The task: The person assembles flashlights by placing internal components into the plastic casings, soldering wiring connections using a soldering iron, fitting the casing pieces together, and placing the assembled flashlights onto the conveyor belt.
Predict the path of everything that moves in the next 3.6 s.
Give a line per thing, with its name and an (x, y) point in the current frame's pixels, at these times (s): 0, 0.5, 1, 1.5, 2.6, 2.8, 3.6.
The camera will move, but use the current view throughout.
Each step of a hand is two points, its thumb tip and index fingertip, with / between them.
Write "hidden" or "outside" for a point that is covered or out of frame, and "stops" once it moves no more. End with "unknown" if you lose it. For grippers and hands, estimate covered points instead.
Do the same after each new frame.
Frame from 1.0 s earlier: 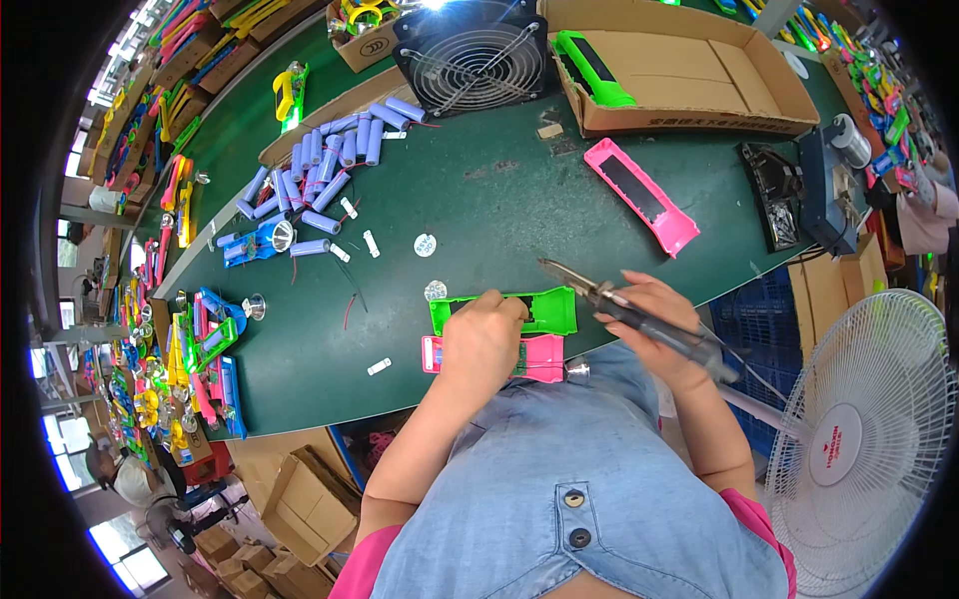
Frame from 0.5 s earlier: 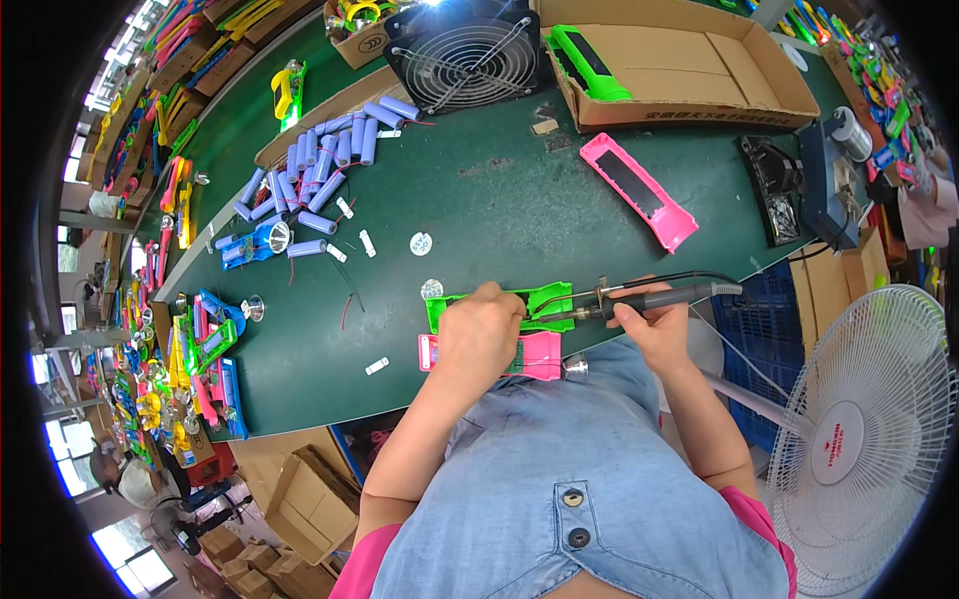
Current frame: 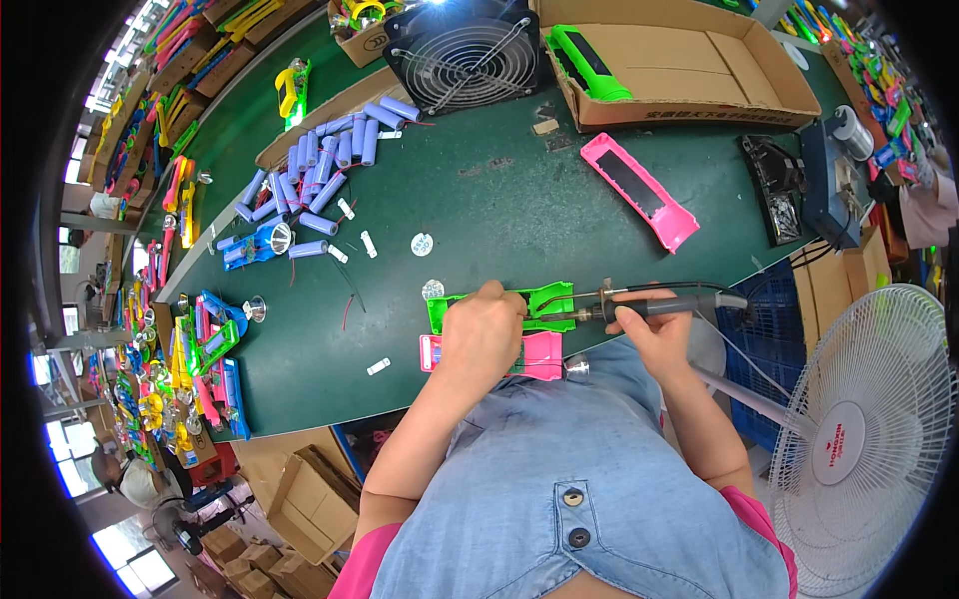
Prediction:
soldering iron: (637, 307) (577, 338) (574, 340) (601, 297) (644, 351) (642, 348) (648, 343)
green flashlight cover with solar panel: (506, 308) (505, 306) (504, 305) (507, 280) stops
pink flashlight body with battery and circuit board: (506, 356) (506, 355) (500, 353) (511, 325) stops
left hand: (514, 312)/(516, 312) (513, 311)/(516, 311) (498, 318)/(500, 313) (466, 382)/(479, 368) (517, 344)/(513, 343) stops
right hand: (618, 313)/(619, 296) (546, 389)/(564, 314) (547, 382)/(556, 314) (570, 341)/(577, 267) (626, 353)/(634, 332) (622, 352)/(627, 329) (632, 346)/(637, 324)

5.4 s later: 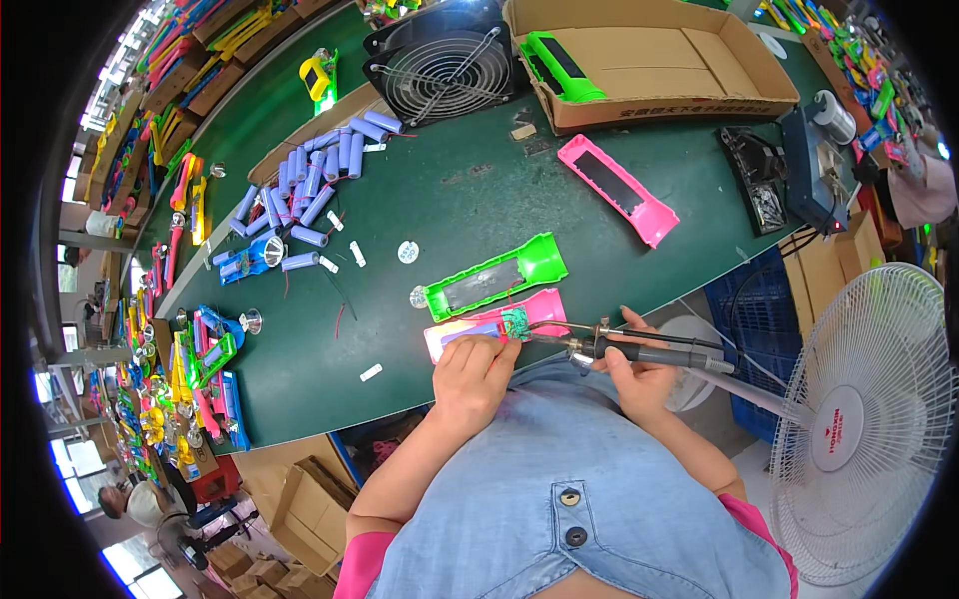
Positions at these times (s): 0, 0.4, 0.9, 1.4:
soldering iron: (626, 349) (640, 345) (691, 251) (672, 245)
green flashlight cover with solar panel: (494, 279) (494, 279) (495, 271) (512, 311)
pink flashlight body with battery and circuit board: (496, 325) (496, 326) (497, 326) (520, 333)
left hand: (509, 364)/(513, 341) (507, 367)/(513, 341) (433, 288)/(438, 257) (483, 353)/(459, 346)
right hand: (605, 352)/(608, 336) (619, 346)/(622, 329) (654, 261)/(687, 223) (642, 250)/(666, 207)

